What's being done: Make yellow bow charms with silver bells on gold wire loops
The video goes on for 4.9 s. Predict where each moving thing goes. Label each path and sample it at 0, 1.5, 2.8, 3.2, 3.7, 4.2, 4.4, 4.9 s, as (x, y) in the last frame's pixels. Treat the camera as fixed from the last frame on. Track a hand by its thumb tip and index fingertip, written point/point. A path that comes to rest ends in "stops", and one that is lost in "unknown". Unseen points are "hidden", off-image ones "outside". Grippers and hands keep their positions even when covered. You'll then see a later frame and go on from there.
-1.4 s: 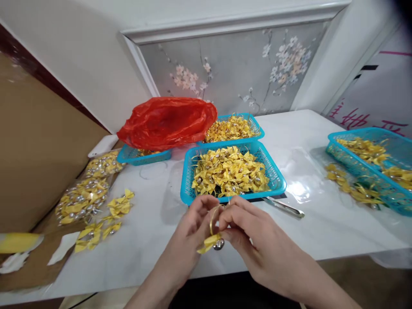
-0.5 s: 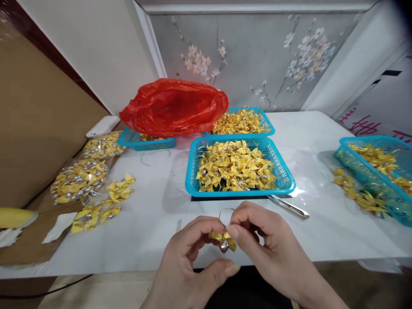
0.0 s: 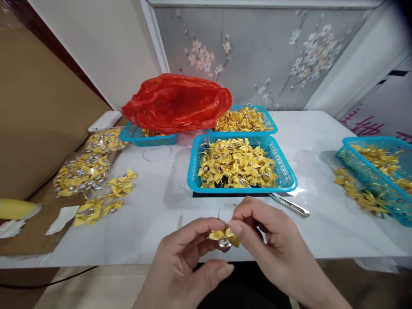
yellow bow charm with silver bell and gold loop: (224, 238) (216, 211) (214, 212) (221, 220) (227, 221) stops
left hand: (235, 259)/(228, 228) (208, 219)/(213, 209) (203, 225)/(207, 212) (219, 223)/(219, 216) (224, 230)/(225, 225) stops
right hand: (232, 223)/(234, 236) (243, 221)/(237, 217) (239, 225)/(223, 221) (247, 225)/(227, 226) (240, 230)/(232, 241) (240, 230)/(229, 240) (241, 230)/(228, 239) (244, 226)/(228, 233)

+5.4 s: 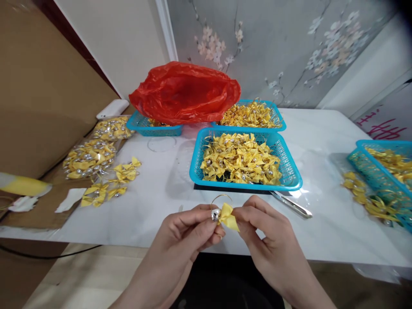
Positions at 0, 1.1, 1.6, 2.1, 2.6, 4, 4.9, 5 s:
yellow bow charm with silver bell and gold loop: (223, 215) (221, 215) (221, 219) (229, 199) (226, 161) (219, 191) (217, 207) (218, 208)
left hand: (224, 219)/(227, 225) (216, 212)/(222, 210) (223, 226)/(226, 211) (236, 205)/(235, 193) (230, 160)/(232, 150) (222, 192)/(208, 166) (222, 212)/(215, 205) (222, 214)/(216, 207)
right hand: (237, 217)/(225, 226) (236, 223)/(217, 220) (237, 220)/(222, 222) (240, 199)/(234, 202) (240, 167)/(229, 159) unknown

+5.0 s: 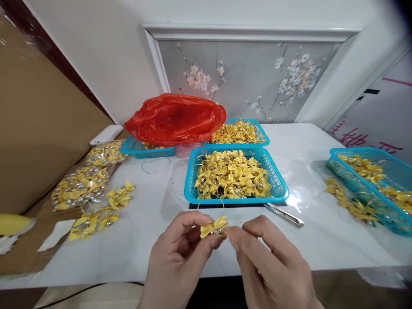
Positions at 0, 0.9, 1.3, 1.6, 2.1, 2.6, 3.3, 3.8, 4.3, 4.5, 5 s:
yellow bow charm with silver bell and gold loop: (214, 227) (218, 229) (220, 229) (220, 229) (221, 231) (225, 229) (227, 233) (225, 244) (228, 245) (227, 246) (230, 250)
left hand: (219, 233)/(212, 226) (226, 234)/(214, 224) (227, 236)/(218, 225) (225, 235)/(218, 225) (222, 233)/(209, 219) (220, 236)/(218, 229) (225, 235)/(223, 232) (229, 243)/(228, 245) (227, 249)/(218, 228) (210, 266)/(217, 242) (228, 254)/(226, 252)
right hand: (239, 241)/(223, 231) (246, 243)/(231, 235) (246, 243)/(232, 234) (245, 241)/(231, 233) (241, 241)/(228, 232) (244, 237)/(233, 238) (242, 236)/(232, 243) unknown

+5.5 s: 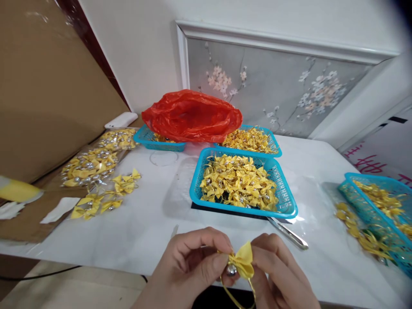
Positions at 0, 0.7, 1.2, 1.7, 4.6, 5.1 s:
yellow bow charm with silver bell and gold loop: (238, 263) (236, 260) (235, 262) (226, 236) (234, 255) (231, 273)
left hand: (235, 255)/(236, 258) (230, 249)/(229, 250) (232, 250)/(229, 251) (223, 233)/(229, 241) (232, 254)/(222, 230) (221, 264)/(221, 252)
right hand: (248, 256)/(235, 264) (250, 254)/(233, 261) (245, 252)/(234, 261) (240, 243)/(230, 239) unknown

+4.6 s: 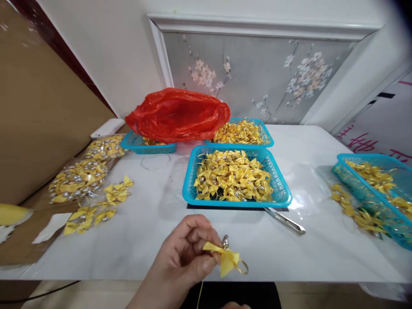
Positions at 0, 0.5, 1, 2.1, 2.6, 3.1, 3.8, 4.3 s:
yellow bow charm with silver bell and gold loop: (225, 256) (221, 275) (217, 275) (225, 282) (203, 260) (208, 273) (224, 252) (226, 249)
left hand: (221, 255)/(213, 231) (210, 267)/(210, 255) unknown

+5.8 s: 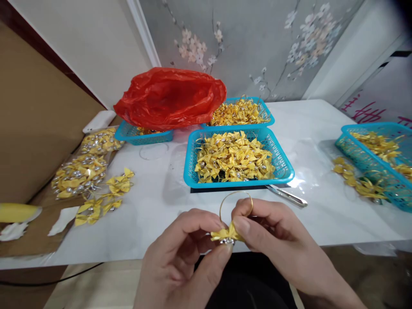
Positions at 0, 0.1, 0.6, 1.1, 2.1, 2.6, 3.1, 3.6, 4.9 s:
yellow bow charm with silver bell and gold loop: (227, 235) (227, 235) (227, 233) (234, 235) (227, 227) (226, 229) (223, 231) (225, 232) (205, 225)
left hand: (230, 241)/(225, 231) (230, 242)/(229, 231) (236, 242)/(228, 225) (242, 240)/(238, 230) (234, 240)/(229, 219) (231, 232)/(226, 227) (225, 240)/(223, 220) (224, 233)/(222, 214) (193, 206)/(202, 205)
right hand: (232, 214)/(243, 243) (233, 213)/(239, 239) (264, 164)/(263, 143) (247, 176)/(247, 155) (235, 211)/(239, 230) (230, 213)/(234, 232) (233, 213)/(234, 232) (249, 199)/(235, 213) (223, 250)/(196, 229)

